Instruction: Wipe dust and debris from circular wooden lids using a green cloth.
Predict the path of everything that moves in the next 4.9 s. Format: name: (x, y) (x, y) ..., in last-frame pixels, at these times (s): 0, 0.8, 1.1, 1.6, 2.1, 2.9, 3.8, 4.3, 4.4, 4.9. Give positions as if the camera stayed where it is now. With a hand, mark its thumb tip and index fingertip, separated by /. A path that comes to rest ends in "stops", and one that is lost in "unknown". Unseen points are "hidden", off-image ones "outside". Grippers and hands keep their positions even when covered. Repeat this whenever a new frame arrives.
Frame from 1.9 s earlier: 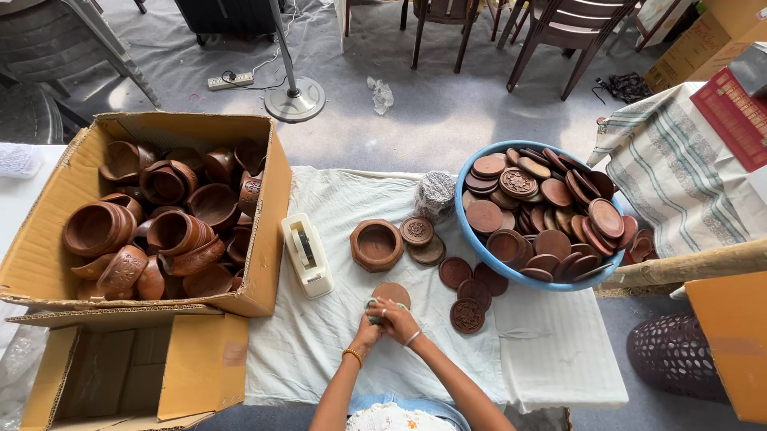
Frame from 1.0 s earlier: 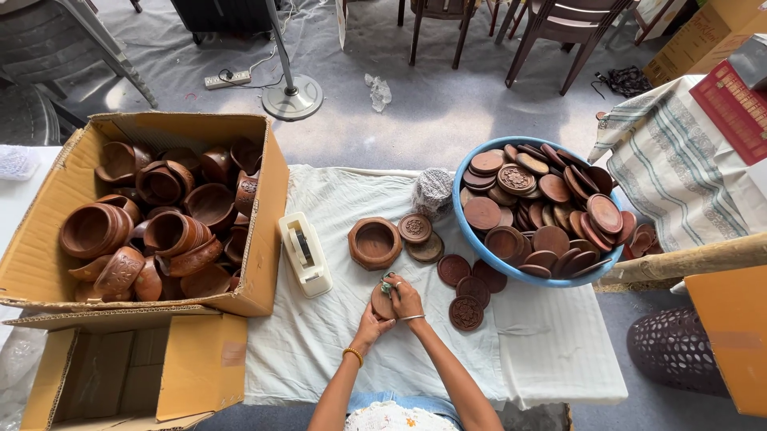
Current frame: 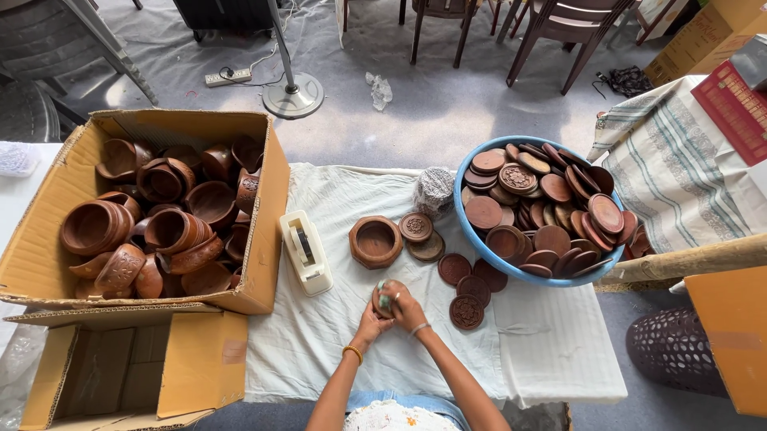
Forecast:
green cloth: (383, 300) (388, 290) (382, 311) (382, 314) (379, 317) (387, 305) (376, 305) (383, 289) (374, 307) (381, 290)
right hand: (393, 303)/(381, 291) (395, 294)/(387, 280) (391, 313)/(379, 303) (389, 313)/(377, 304) (384, 318)/(372, 308) (395, 307)/(385, 296) (381, 307)/(375, 292) (391, 295)/(385, 281) (381, 309)/(373, 295) (391, 294)/(380, 276)

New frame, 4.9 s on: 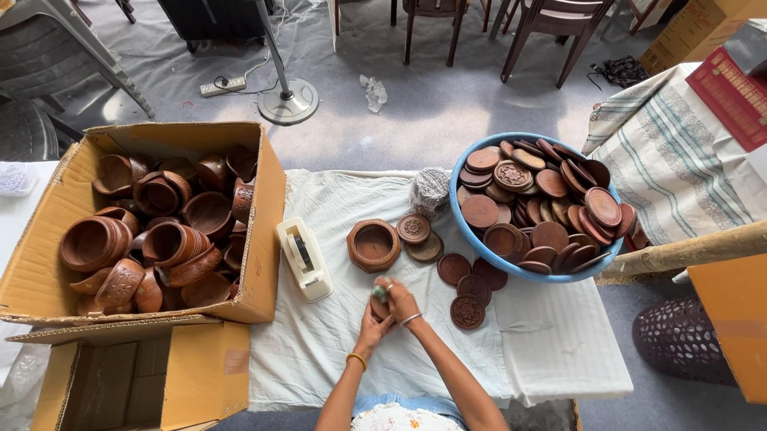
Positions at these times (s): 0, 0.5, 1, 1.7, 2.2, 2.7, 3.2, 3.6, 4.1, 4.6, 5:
green cloth: (379, 292) (377, 290) (372, 302) (380, 282) (387, 283) (382, 289) (405, 279) (376, 286) (377, 283) (400, 276) (381, 280)
reddish-brown carved wooden lid: (381, 305) (385, 307) (399, 297) (381, 303) (386, 305) (384, 302) (390, 298) (380, 301) (382, 298) (388, 298) (380, 298)
left hand: (392, 316)/(380, 294) (394, 320)/(383, 294) (392, 311)/(382, 294) (394, 317)/(383, 298) (398, 317)/(390, 302) (388, 305)/(385, 298) (394, 305)/(383, 293) (383, 300)/(381, 301) (386, 299)/(381, 295) (396, 310)/(387, 299) (383, 298)/(381, 289)
right hand: (389, 295)/(377, 279) (383, 297)/(373, 284) (364, 312)/(363, 302) (382, 289)/(375, 277) (389, 281)/(386, 275) (386, 296)/(379, 283) (408, 276)/(405, 271) (372, 297)/(363, 289) (378, 288)/(373, 279) (405, 275)/(399, 272) (380, 291)/(372, 280)

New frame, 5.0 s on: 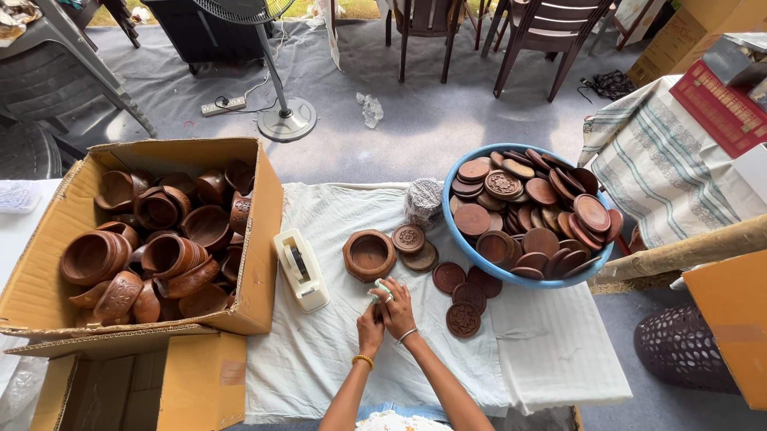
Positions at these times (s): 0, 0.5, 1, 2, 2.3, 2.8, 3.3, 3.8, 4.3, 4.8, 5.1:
green cloth: (380, 291) (381, 293) (401, 288) (398, 292) (392, 297) (393, 298) (397, 314) (383, 315) stops
left hand: (382, 309)/(380, 301) (381, 313)/(379, 306) (389, 314)/(379, 304) (388, 317)/(375, 305) (383, 319)/(376, 306) (383, 318)/(375, 310) (350, 297)/(384, 291) (367, 300)/(389, 303) (363, 302)/(380, 301) (364, 302)/(385, 303) (369, 304)/(383, 303)
right hand: (379, 302)/(371, 291) (388, 295)/(384, 280) (402, 291)/(401, 281) (393, 298)/(392, 283) (396, 303)/(389, 287) (391, 303)/(389, 287) (403, 291)/(391, 286) (382, 320)/(381, 310) (385, 321)/(377, 312) (386, 320)/(381, 313) (386, 308)/(380, 302)

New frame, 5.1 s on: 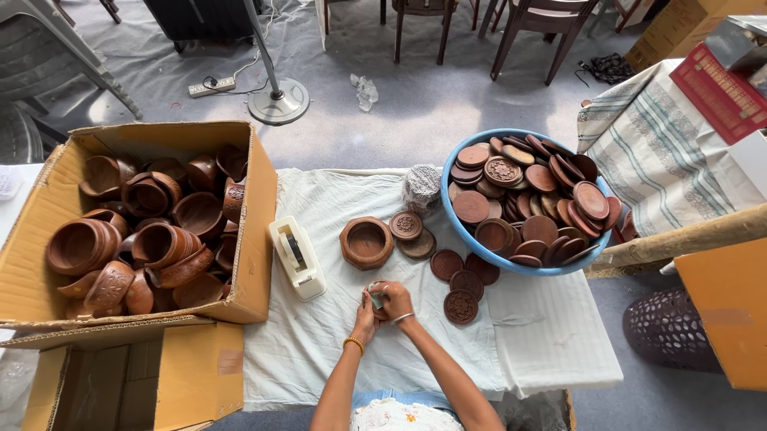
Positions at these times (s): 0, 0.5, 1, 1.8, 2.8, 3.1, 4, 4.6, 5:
left hand: (364, 289)/(377, 288) (392, 311)/(383, 295) (388, 310)/(382, 297) (391, 310)/(380, 292) (385, 311)/(382, 298) (390, 310)/(382, 290) (389, 310)/(380, 293) (389, 308)/(384, 293) (384, 312)/(385, 305)
right hand: (381, 293)/(375, 287) (381, 289)/(374, 281) (375, 295)/(369, 287) (379, 289)/(375, 282) (372, 301)/(365, 297) (385, 289)/(378, 284) (384, 293)/(375, 286) (388, 289)/(395, 281) (370, 297)/(367, 289)

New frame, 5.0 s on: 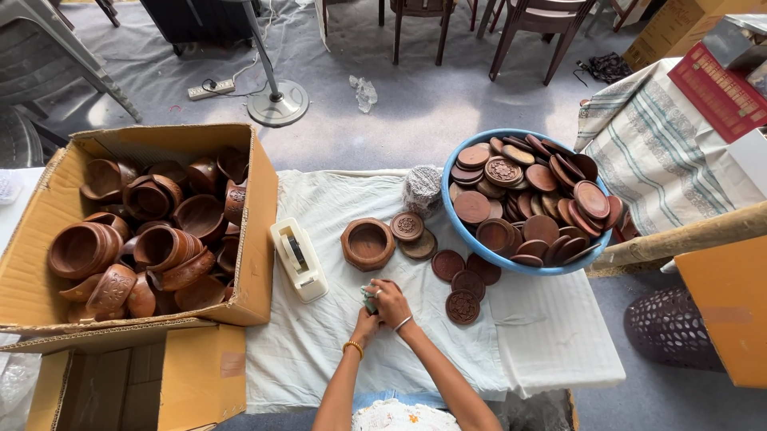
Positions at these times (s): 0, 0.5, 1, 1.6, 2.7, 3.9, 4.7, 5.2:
green cloth: (370, 303) (389, 299) (381, 291) (411, 314) (397, 309) (398, 329) (407, 328) (379, 314)
reddish-brown carved wooden lid: (382, 298) (379, 296) (378, 301) (372, 295) (359, 232) (367, 246) stops
tan wooden lid: (418, 244) (418, 244) (418, 244) (418, 244) (418, 244) (394, 290) (388, 298) (391, 302)
left hand: (387, 311)/(388, 303) (388, 307)/(390, 301) (390, 309)/(390, 301) (380, 301)/(380, 300) (362, 239)/(365, 253) (371, 299)/(379, 303) (392, 303)/(384, 300) (393, 322)/(387, 300)
right hand: (372, 296)/(370, 288) (392, 289)/(393, 280) (384, 285)/(383, 276) (405, 300)/(405, 299) (394, 293)/(398, 291) (397, 308)/(396, 292) (405, 309)/(406, 295) (383, 305)/(384, 298)

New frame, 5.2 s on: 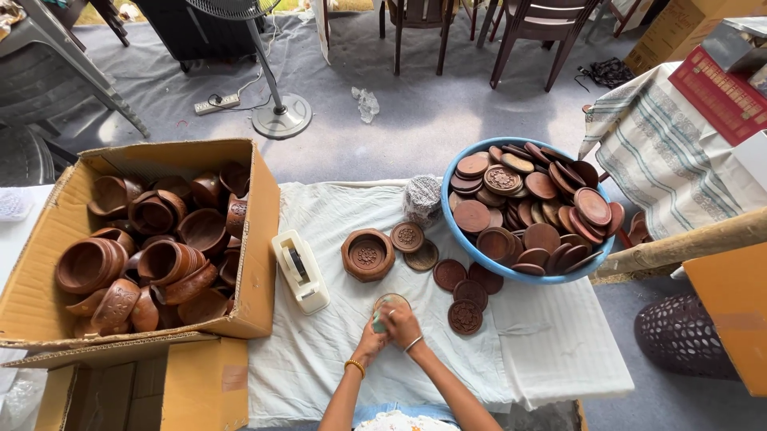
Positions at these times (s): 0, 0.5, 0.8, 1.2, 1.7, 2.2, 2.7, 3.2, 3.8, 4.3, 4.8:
green cloth: (379, 322) (381, 318) (395, 304) (377, 322) (377, 321) (376, 327) (372, 321) (374, 324) (379, 319) stops
right hand: (382, 313)/(383, 306) (387, 312)/(378, 300) (395, 303)/(387, 292) (379, 317)/(365, 309) (383, 324)/(364, 310) (380, 323)/(366, 317) (379, 320)/(367, 313) (377, 318)/(368, 313) stops

